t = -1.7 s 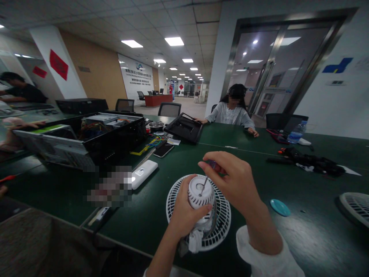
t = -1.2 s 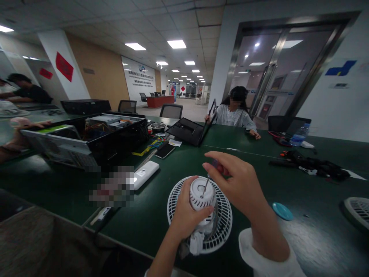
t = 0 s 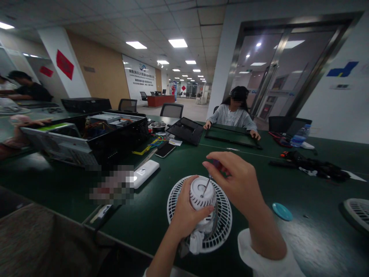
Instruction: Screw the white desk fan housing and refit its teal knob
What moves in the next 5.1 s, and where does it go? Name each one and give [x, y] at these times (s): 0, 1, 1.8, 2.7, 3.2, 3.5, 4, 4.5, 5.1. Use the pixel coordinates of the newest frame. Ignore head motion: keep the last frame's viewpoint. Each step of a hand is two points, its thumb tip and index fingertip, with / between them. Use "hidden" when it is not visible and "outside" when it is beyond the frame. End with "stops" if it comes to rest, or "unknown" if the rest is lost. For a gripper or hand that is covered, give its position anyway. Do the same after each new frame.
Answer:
right hand: [206, 164]/[205, 159] [203, 164]/[203, 157] [206, 165]/[203, 157] [209, 163]/[205, 156] [210, 166]/[202, 149] [203, 166]/[202, 157] [206, 166]/[202, 157] [211, 164]/[203, 149] [211, 165]/[204, 152]

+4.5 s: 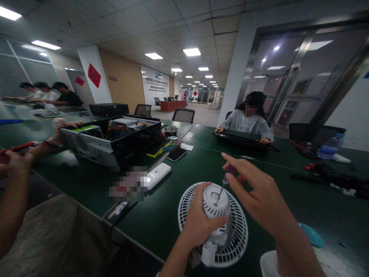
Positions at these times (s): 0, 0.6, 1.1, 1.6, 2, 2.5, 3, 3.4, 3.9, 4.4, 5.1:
purple-handled screwdriver: [225, 181] [226, 182] [226, 183] [226, 185] [226, 184] [228, 186] [228, 182] [232, 190] [224, 183] stops
right hand: [228, 172]/[220, 156] [228, 173]/[220, 159] [227, 176]/[219, 162] [225, 174]/[220, 164] [226, 174]/[221, 163] [227, 171]/[227, 168] [234, 175]/[225, 161] [229, 171]/[221, 174] [224, 176]/[217, 167] [233, 175]/[220, 165] [225, 173]/[224, 165]

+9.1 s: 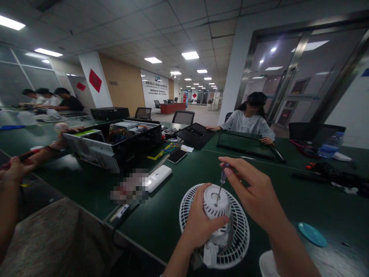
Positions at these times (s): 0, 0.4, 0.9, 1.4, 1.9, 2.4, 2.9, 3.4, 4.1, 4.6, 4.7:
right hand: [226, 169]/[218, 161] [221, 169]/[220, 165] [223, 171]/[218, 162] [225, 172]/[219, 164] [225, 172]/[216, 162] [220, 171]/[222, 164] [218, 175]/[217, 168] [221, 171]/[219, 167] [225, 172]/[218, 160] stops

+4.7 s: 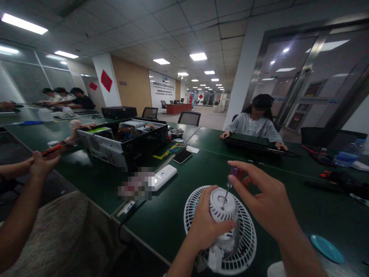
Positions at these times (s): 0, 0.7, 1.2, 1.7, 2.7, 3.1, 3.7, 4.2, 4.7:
purple-handled screwdriver: [229, 185] [232, 185] [234, 184] [237, 185] [240, 187] stops

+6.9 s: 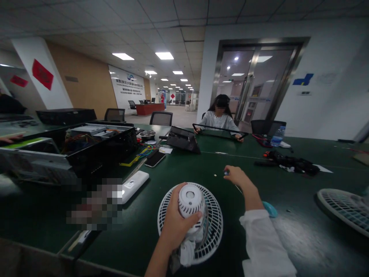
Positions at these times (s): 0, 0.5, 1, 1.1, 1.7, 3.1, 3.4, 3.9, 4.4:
purple-handled screwdriver: [229, 176] [227, 191] [227, 191] [227, 191] hidden hidden hidden hidden hidden
teal fan knob: [270, 209] [270, 209] [268, 218] [251, 205] [163, 204] [176, 202] [172, 202] [172, 202] [177, 202]
left hand: [198, 211]/[186, 185] [198, 211]/[186, 185] [198, 212]/[186, 184] [198, 212]/[186, 184] [198, 211]/[177, 180] [199, 211]/[182, 183] stops

